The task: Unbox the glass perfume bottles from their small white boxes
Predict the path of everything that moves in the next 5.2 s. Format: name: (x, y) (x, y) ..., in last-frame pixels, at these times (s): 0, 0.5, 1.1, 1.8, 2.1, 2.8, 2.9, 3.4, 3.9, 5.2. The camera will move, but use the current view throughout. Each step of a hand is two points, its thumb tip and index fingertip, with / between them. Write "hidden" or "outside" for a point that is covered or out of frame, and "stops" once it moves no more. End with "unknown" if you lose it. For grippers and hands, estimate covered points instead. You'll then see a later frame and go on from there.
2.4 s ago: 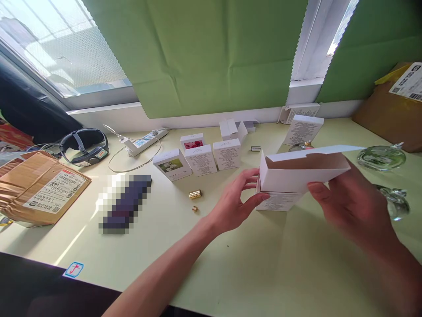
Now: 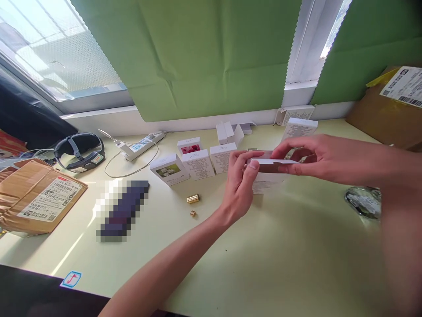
white cardboard insert: (272, 165) (265, 167) (255, 168) (253, 175) (255, 180) (257, 184) (257, 183) (250, 165) (249, 165) hidden
white perfume box with printed text: (267, 180) (265, 183) (255, 180) (256, 186) (258, 189) (258, 187) (258, 186) (252, 179) (253, 177) (257, 177)
left hand: (254, 163)/(265, 157) (253, 175)/(257, 156) (242, 177)/(246, 157) (247, 180)/(247, 163) (247, 187)/(247, 168) (247, 196)/(248, 170) (247, 193)/(247, 167) (242, 176)/(249, 156) (244, 173)/(249, 153) (250, 169)/(256, 155)
right hand: (280, 166)/(275, 160) (273, 170)/(269, 162) (269, 182)/(254, 166) (267, 189)/(248, 170) (267, 192)/(245, 170) unknown

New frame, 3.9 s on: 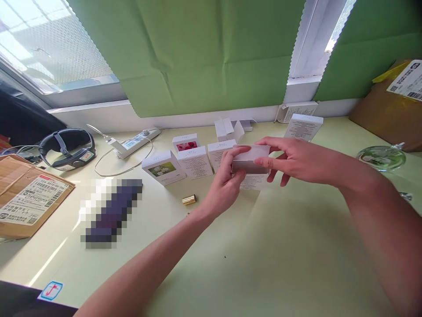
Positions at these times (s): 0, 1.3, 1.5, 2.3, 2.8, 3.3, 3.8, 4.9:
white perfume box with printed text: (253, 177) (258, 177) (258, 177) (257, 179) (257, 179) (257, 179) (257, 179) (264, 164)
clear glass perfume bottle: (370, 205) (370, 205) (406, 216) (290, 228) (319, 187) (318, 177) (317, 180) (328, 196)
closed white perfume box: (218, 153) (218, 153) (218, 153) (218, 153) (218, 153) (222, 154) (195, 112) (187, 129)
left hand: (244, 173)/(250, 151) (251, 168)/(258, 154) (251, 170)/(260, 159) (203, 193)/(208, 189) (222, 132)/(222, 134) (223, 158)/(228, 143) (195, 114)/(196, 100) (256, 166)/(269, 131)

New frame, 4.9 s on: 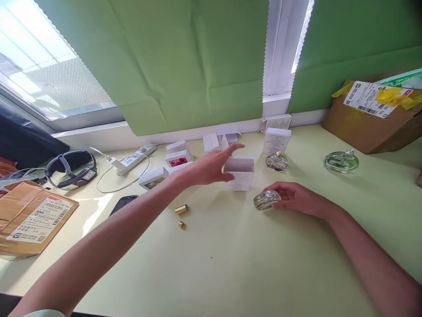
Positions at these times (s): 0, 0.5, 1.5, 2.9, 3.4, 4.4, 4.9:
white perfume box with printed text: (239, 175) (243, 163) stops
clear glass perfume bottle: (266, 201) (272, 203) (278, 207) (245, 197) stops
small silver spray nozzle: hidden hidden (216, 164) (253, 187) (253, 188) hidden hidden
left hand: (234, 177)/(243, 147) (234, 169)/(233, 138) (216, 171)/(213, 166) (252, 187)/(257, 187) (249, 186)/(257, 188) (252, 187)/(256, 188) (258, 184)/(254, 189)
right hand: (273, 206)/(264, 195) (274, 206)/(265, 194) (275, 207)/(266, 195) (255, 201)/(252, 191) stops

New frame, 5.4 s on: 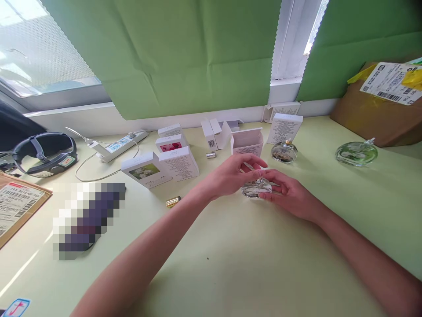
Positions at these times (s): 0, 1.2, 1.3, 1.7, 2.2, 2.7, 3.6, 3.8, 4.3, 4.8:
white perfume box with printed text: (247, 144) (247, 144) (247, 144) (247, 144) (247, 144) (247, 144) (247, 144) (247, 144) (246, 153) (243, 169)
clear glass perfume bottle: (256, 188) (256, 187) (257, 187) (256, 188) (256, 189) (257, 190) (258, 191) (256, 190) (274, 158) (243, 136)
silver bottle cap: (210, 155) (214, 155) (216, 157) (227, 162) (248, 171) (252, 175) (259, 181) (258, 179) (295, 141) (253, 106)
left hand: (268, 172)/(268, 171) (213, 155)/(215, 154) (213, 161)/(220, 151) (213, 168)/(219, 168) (252, 173)/(251, 172) (270, 170)/(271, 178) (272, 168)/(276, 170) (271, 167)/(271, 167) (239, 154)/(243, 146) (236, 167)/(239, 151)
right hand: (261, 193)/(257, 182) (261, 194)/(258, 184) (261, 194)/(259, 184) (261, 195)/(258, 184) (261, 194)/(258, 184) (261, 195)/(257, 183) (261, 195)/(258, 184) (261, 194)/(259, 185) (277, 167)/(275, 152) (253, 143)/(249, 125)

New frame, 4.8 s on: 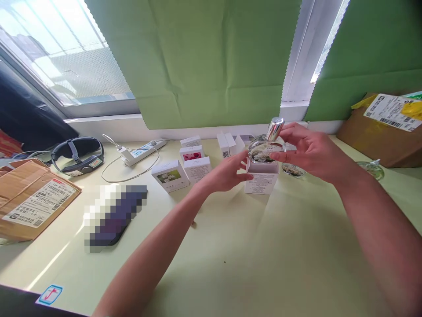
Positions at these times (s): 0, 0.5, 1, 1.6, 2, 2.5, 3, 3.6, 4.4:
clear glass perfume bottle: (265, 151) (263, 161) (261, 163) (258, 166) (261, 168) (263, 171) (264, 171) hidden hidden
silver bottle cap: (275, 129) (260, 145) (257, 149) (267, 156) (265, 162) (263, 169) (263, 169) hidden hidden
left hand: (253, 177)/(256, 163) (253, 177)/(249, 166) (255, 173)/(257, 164) (258, 173)/(262, 166) (256, 175)/(262, 166) (255, 167)/(260, 164) (257, 170)/(259, 169) (258, 172)/(261, 166) (258, 172)/(265, 169)
right hand: (273, 157)/(269, 142) (268, 165)/(263, 151) (262, 167)/(259, 155) (260, 163)/(259, 160) (260, 168)/(259, 172) (280, 157)/(277, 155) (274, 167)/(280, 173) (271, 167)/(266, 163) (269, 168)/(262, 167)

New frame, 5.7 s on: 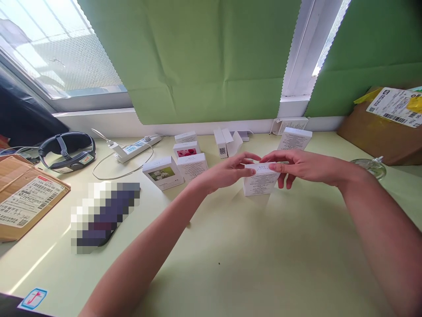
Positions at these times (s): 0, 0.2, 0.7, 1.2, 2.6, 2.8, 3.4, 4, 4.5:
white perfume box with printed text: (260, 180) (260, 179) (262, 178) (263, 179) (219, 161) stops
open white box with flower picture: (224, 143) (224, 143) (224, 143) (224, 143) (224, 143) (224, 143) (222, 139) (218, 124) (269, 158)
left hand: (257, 171)/(262, 161) (257, 172)/(262, 162) (259, 171)/(268, 161) (259, 179)/(275, 169) (211, 153)/(220, 147) (216, 152)/(221, 143) (231, 139)/(219, 125) (218, 127)/(213, 112) (254, 163)/(252, 131)
right hand: (268, 172)/(258, 161) (267, 169)/(258, 162) (276, 158)/(270, 154) (345, 120)/(345, 119) (330, 125)/(329, 125) (324, 134)/(327, 129) (352, 117)/(354, 112) (357, 111)/(357, 106) (331, 115)/(314, 120)

